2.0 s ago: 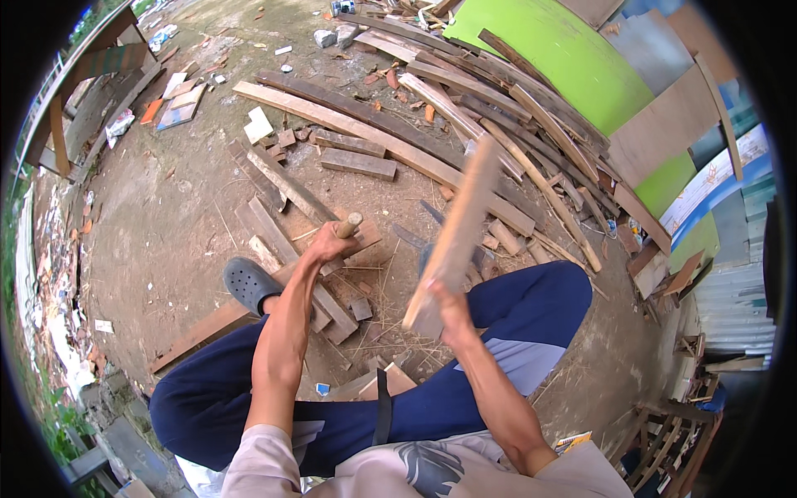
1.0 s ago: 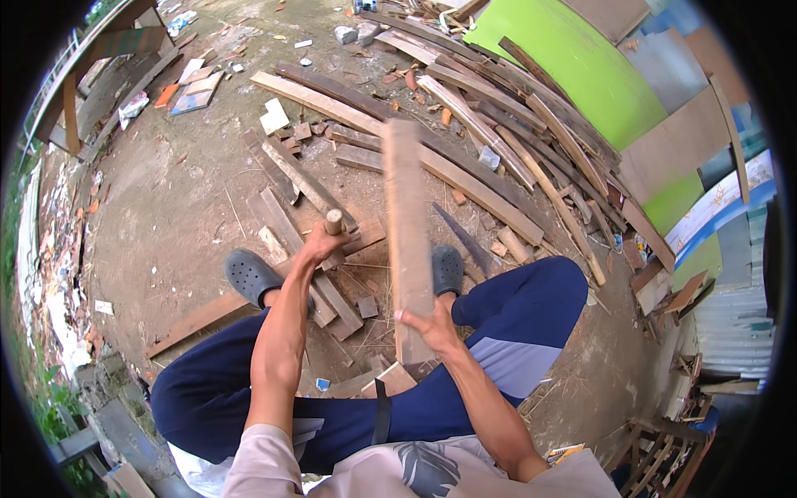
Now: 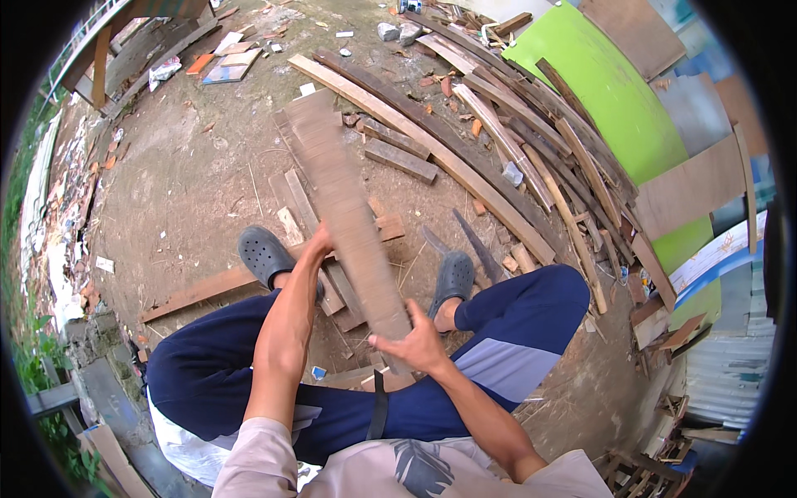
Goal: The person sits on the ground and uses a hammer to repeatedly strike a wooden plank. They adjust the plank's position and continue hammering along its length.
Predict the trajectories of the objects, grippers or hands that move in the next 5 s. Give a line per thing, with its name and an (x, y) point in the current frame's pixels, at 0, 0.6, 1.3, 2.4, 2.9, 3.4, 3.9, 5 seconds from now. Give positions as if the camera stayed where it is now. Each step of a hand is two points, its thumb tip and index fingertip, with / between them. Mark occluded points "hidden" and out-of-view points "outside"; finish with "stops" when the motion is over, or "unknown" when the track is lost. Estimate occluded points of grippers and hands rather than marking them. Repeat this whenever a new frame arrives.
short pale wooden plank: (351, 230) (320, 260) (433, 221) (383, 171) stops
claw hammer with wooden handle: (313, 231) (274, 236) (280, 236) (358, 223) (372, 281) (402, 279) (428, 277) (416, 273)
left hand: (362, 225)/(355, 223) (300, 227)/(298, 225) (282, 215)/(281, 231) (380, 215)/(365, 224) (383, 292)/(362, 293) (385, 319)/(384, 300) (389, 260)/(364, 231) (334, 257)/(312, 244)
right hand: (371, 339)/(394, 302) (348, 346)/(372, 311) (444, 256)/(465, 245) (442, 224)/(442, 225) (439, 195)/(444, 183) (391, 311)/(383, 300) (440, 285)/(439, 283) (430, 274)/(429, 274)

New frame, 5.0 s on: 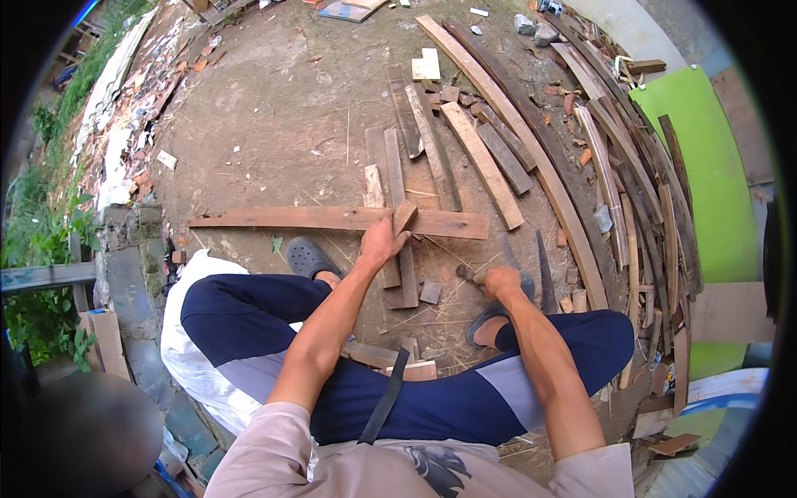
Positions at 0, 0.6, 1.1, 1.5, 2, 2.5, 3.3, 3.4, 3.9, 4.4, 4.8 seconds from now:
small brown wooden block: (403, 218) (433, 277) (434, 264) stops
left hand: (408, 234)/(391, 212) (440, 286)/(423, 278) (391, 222)/(393, 232) (392, 232)/(395, 236) (394, 235)/(396, 245) (398, 213)/(373, 193) (455, 237)/(454, 228) (460, 234)/(458, 231) (457, 227)/(453, 222) (441, 218)/(434, 216) (458, 227)/(447, 227)
right hand: (492, 286)/(491, 284) (490, 287)/(491, 283) (491, 288)/(491, 285) (492, 288)/(492, 285) (491, 286)/(491, 283) (489, 281)/(489, 283) (493, 283)/(496, 282) (493, 280)/(495, 280) (491, 274)/(490, 278) (489, 270)/(488, 276) (484, 271)/(483, 279)

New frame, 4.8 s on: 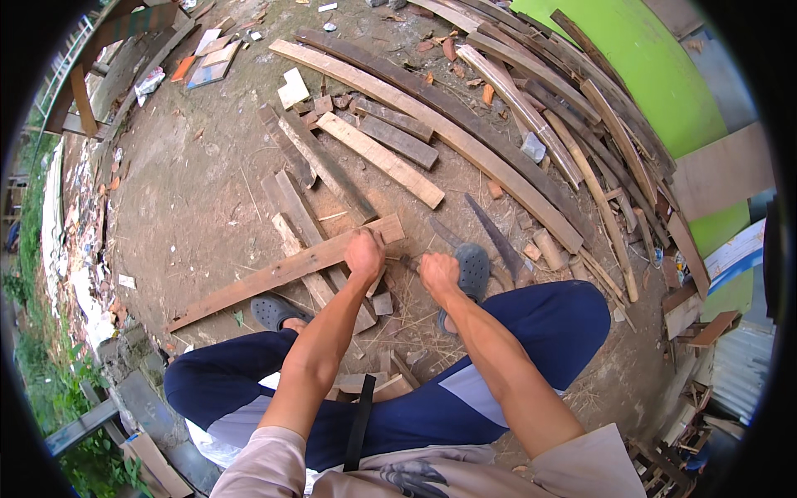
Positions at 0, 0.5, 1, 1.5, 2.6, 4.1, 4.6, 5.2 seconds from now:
long reddish-brown plank: (286, 270) (286, 270) (287, 272) (298, 274) (278, 255) (303, 247) (302, 246) (308, 239)
left hand: (378, 233)/(370, 236) (316, 247)/(304, 253) (258, 267)/(273, 275) (275, 264)/(284, 269) (272, 271)/(252, 269) (293, 265)/(273, 250) (273, 288)/(252, 287) (268, 297)/(254, 290)
right hand: (426, 262)/(429, 268) (428, 263)/(433, 267) (436, 269)/(439, 270) (419, 256)/(430, 257) (405, 160)/(434, 158) (439, 142)/(460, 137) (435, 162)/(449, 131) (445, 154)/(445, 128)

